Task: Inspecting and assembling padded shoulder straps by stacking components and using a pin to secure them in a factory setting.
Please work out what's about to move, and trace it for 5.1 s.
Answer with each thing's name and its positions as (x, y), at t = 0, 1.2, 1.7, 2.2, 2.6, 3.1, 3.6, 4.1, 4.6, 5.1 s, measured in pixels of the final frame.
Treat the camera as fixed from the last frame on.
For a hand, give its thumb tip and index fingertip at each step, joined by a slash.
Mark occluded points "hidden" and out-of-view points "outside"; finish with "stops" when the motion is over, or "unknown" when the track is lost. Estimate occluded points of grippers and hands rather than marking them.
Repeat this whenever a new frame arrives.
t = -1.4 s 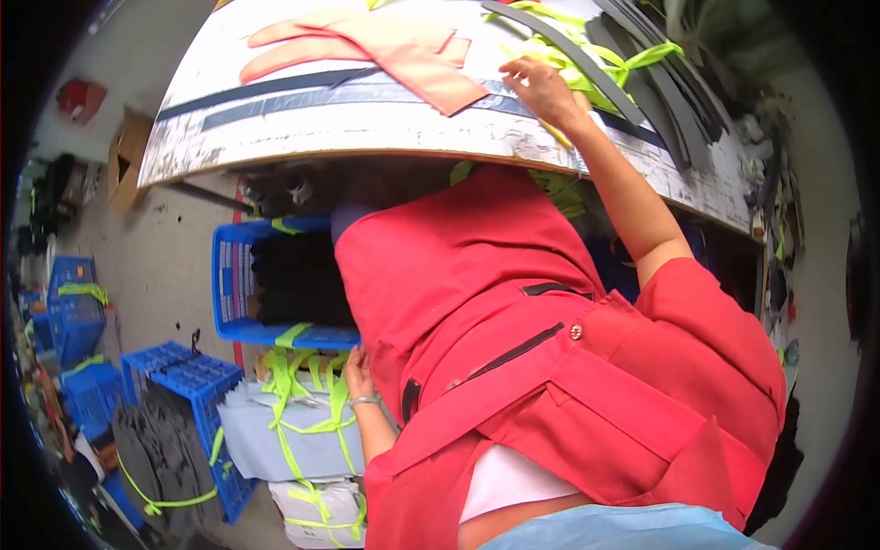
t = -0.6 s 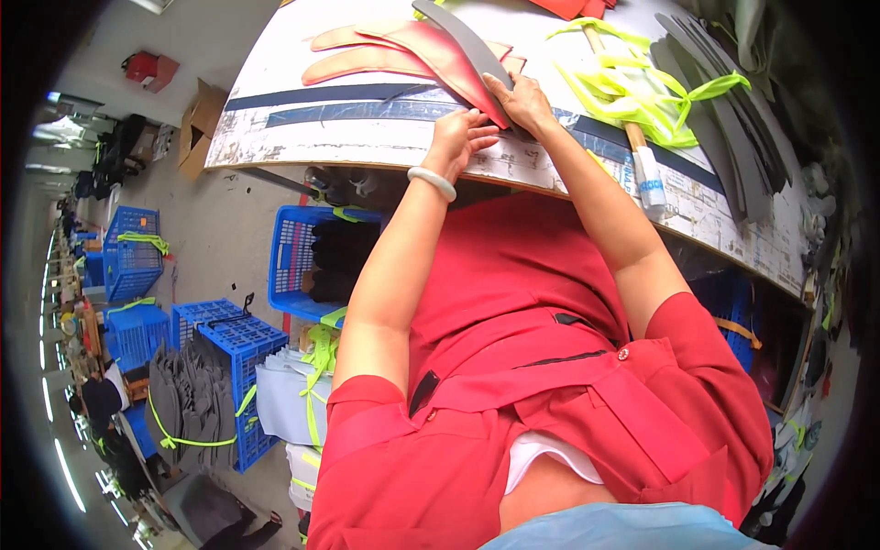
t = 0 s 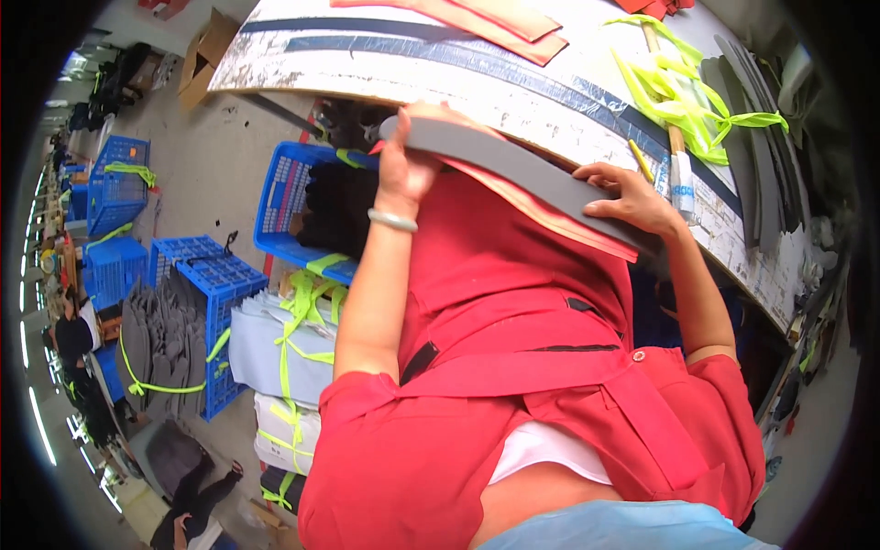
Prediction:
gray foam padding strip: (520, 168) (504, 263) (511, 276) (526, 281) (525, 277) (527, 270) (534, 253) (473, 343) (514, 252) (528, 280)
red and black fabric strap sleeve: (509, 192) (443, 223) (426, 173) (424, 211) (430, 213) (458, 202) (448, 174) (343, 183) (411, 177) (403, 183)
left hand: (410, 112)/(444, 106) (346, 193)/(388, 161) (374, 201)/(416, 180) (427, 219)/(441, 215) (425, 226)/(440, 215) (429, 209)/(430, 199) (442, 215)/(451, 221) (303, 309)/(339, 168) (415, 171)/(440, 165) (410, 170)/(426, 162)
right hand: (587, 211)/(578, 176) (403, 193)/(415, 168) (417, 209)/(420, 192) (426, 240)/(446, 219) (430, 243)/(438, 214) (453, 217)/(451, 214) (462, 194)/(466, 182) (384, 265)/(366, 231) (437, 177)/(427, 129) (445, 224)/(426, 185)

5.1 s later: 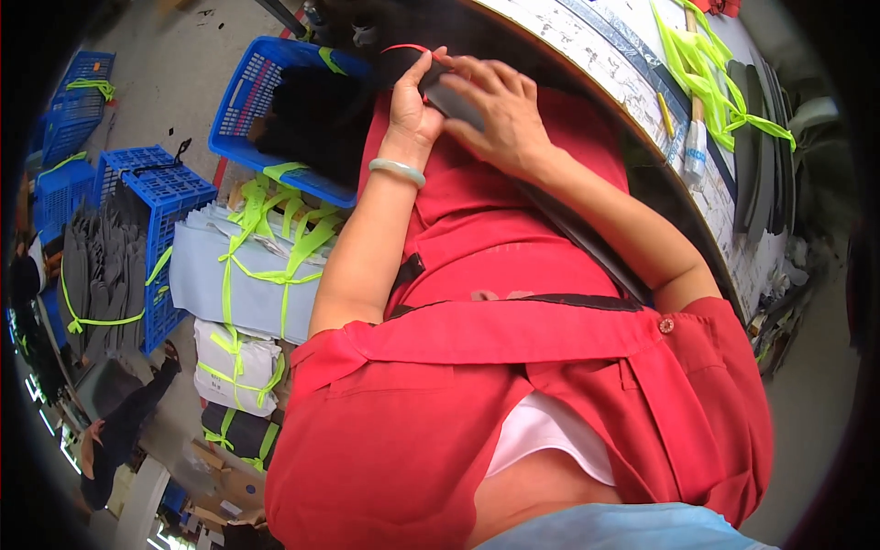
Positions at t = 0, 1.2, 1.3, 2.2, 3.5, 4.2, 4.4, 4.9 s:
gray foam padding strip: (536, 197) (536, 175) (525, 164) (523, 159) (501, 157) (457, 139) (451, 120) (459, 141)
red and black fabric strap sleeve: (410, 69) (406, 67) (401, 70) (380, 59) (379, 60) (369, 60) (390, 55) (384, 65)
left hand: (423, 54)/(442, 52) (443, 65)/(447, 63) (446, 61)/(453, 64) (433, 58)/(442, 60) (432, 62)/(438, 58) (431, 64)/(437, 55) (432, 59)/(444, 51) (437, 72)/(439, 67)
right hand: (455, 117)/(445, 69) (460, 130)/(433, 92) (465, 120)/(434, 83) (464, 124)/(438, 93) (454, 127)/(437, 106) (465, 141)/(439, 105) (459, 127)/(434, 94) (464, 151)/(442, 116)

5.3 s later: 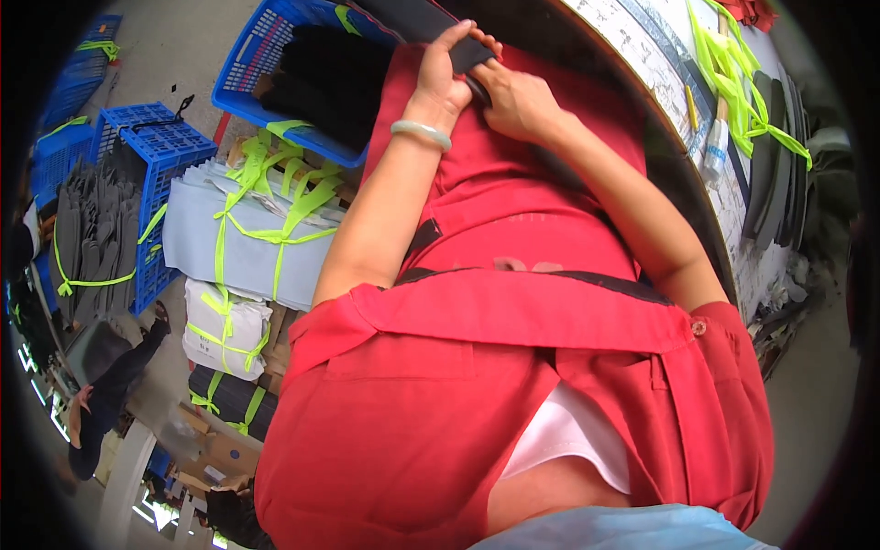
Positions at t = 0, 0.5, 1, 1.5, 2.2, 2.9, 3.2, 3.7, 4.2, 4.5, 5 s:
gray foam padding strip: (480, 94) (477, 82) (470, 87) (472, 79) (469, 74) (467, 79) (465, 74) (458, 71) hidden hidden hidden
red and black fabric strap sleeve: (422, 21) (430, 15) (423, 22) (432, 10) (432, 10) (423, 11) (435, 15) (439, 20) (432, 7) (426, 6) (582, 5)
left hand: (466, 23)/(473, 31) (469, 24)/(489, 25) (457, 22)/(465, 24) (469, 19)/(476, 21) (459, 19)/(470, 21) (466, 23)/(471, 21) (465, 26)/(483, 23) (458, 22)/(480, 26) (462, 15)/(490, 23) (457, 42)/(468, 35) (527, 127)/(531, 163)
right hand: (491, 105)/(478, 83) (489, 94)/(468, 60) (483, 109)/(462, 71) (481, 90)/(466, 63) (482, 92)/(467, 65) (489, 83)/(479, 71) (483, 74)/(465, 57) (484, 78)/(468, 63) (474, 59)/(465, 56) (516, 37)/(511, 13) outside

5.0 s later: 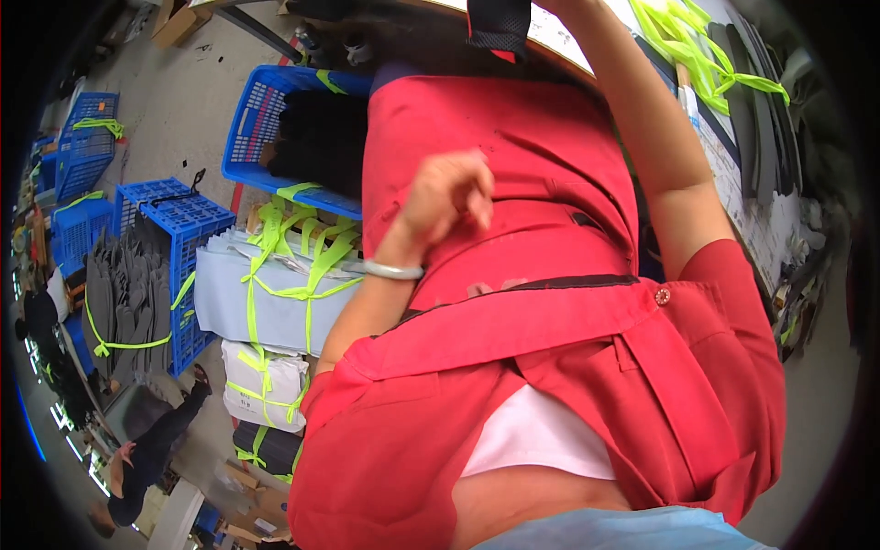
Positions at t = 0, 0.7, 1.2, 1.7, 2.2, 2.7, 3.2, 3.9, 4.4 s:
red and black fabric strap sleeve: (498, 21) (326, 92) (286, 135) outside (376, 3) (421, 65) (422, 104) (446, 128) (444, 118)
left hand: (477, 153)/(490, 185) (396, 92)/(413, 86) (353, 106)/(370, 96) (365, 33)/(353, 8) outside (388, 35)/(373, 23) (379, 61)/(366, 49) (393, 80)/(380, 64) (328, 172)/(331, 153)
right hand: outside (439, 87)/(424, 73) (454, 99)/(451, 100) outside outside (421, 25)/(424, 31) (397, 56)/(405, 60) (376, 61)/(387, 67) (428, 110)/(408, 96)

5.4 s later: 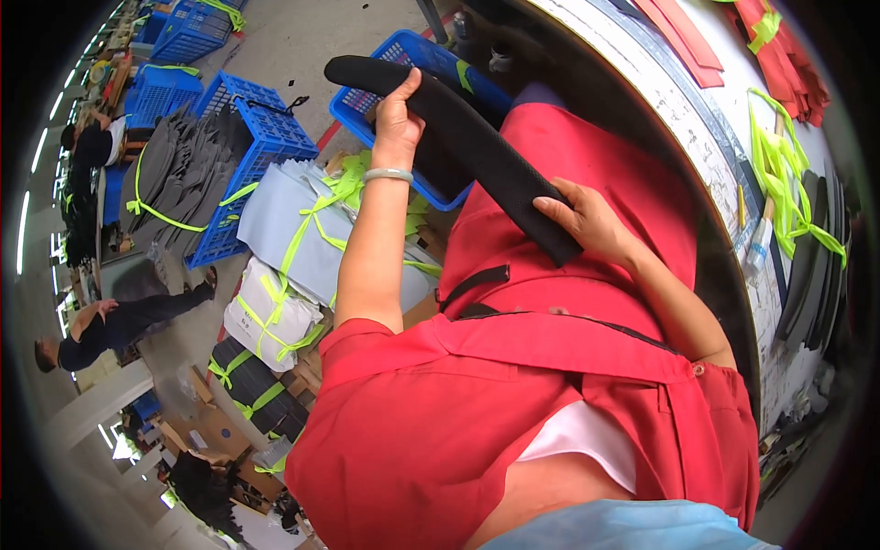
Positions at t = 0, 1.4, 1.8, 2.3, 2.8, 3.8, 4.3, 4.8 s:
red and black fabric strap sleeve: (465, 137) (508, 232) (511, 232) (516, 229) (518, 234) (537, 224) (527, 217) (515, 225)
metal needle with white string: hidden hidden hidden hidden hidden (608, 156) (596, 172) (593, 186)
left hand: (417, 70)/(417, 69) (564, 162)/(564, 160) (566, 161)/(562, 165) (568, 158)/(566, 158) (576, 174)/(573, 171) (580, 146)/(577, 142) (578, 182)/(581, 171) (572, 201)/(578, 188)
right hand: (539, 202)/(541, 205) (554, 124)/(551, 133) (588, 111)/(568, 136) (596, 132)/(578, 142) (579, 138)/(566, 156) (620, 171)/(612, 164) (610, 187)/(608, 179) (605, 200)/(605, 193)

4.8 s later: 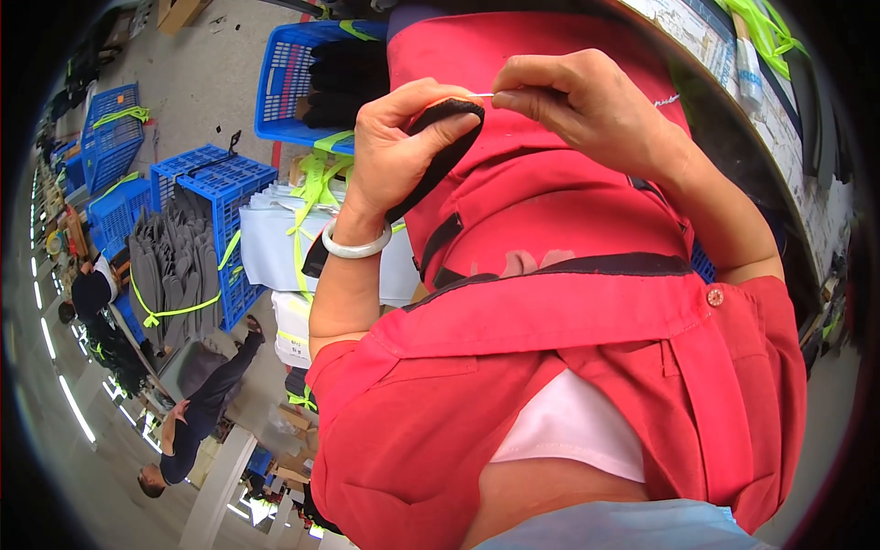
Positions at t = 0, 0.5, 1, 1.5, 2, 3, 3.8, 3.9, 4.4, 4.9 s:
red and black fabric strap sleeve: (422, 186) (425, 192) (438, 202) (421, 214) (393, 211) (437, 211) (446, 195) (447, 192) (460, 170) (444, 169)
metal needle with white string: (485, 95) (492, 112) (515, 111) (521, 139) (532, 155) (504, 126) (501, 94) (507, 93) hidden hidden
left hand: (474, 123)/(474, 103) (480, 133)/(482, 112) (486, 125)/(487, 111) (515, 157)/(520, 142) (528, 169)/(530, 158) (496, 139)/(502, 127) (492, 112)/(497, 95) (490, 108)/(493, 89) (512, 82)/(488, 34) (489, 117)/(491, 94)
right hand: (507, 104)/(508, 93) (517, 116)/(518, 107) (530, 111)/(536, 118) (541, 140)/(542, 133) (550, 149)/(554, 142) (515, 132)/(519, 144) (513, 103)/(514, 120) (524, 89)/(523, 102) (500, 38)/(498, 41) (483, 49)/(491, 60)

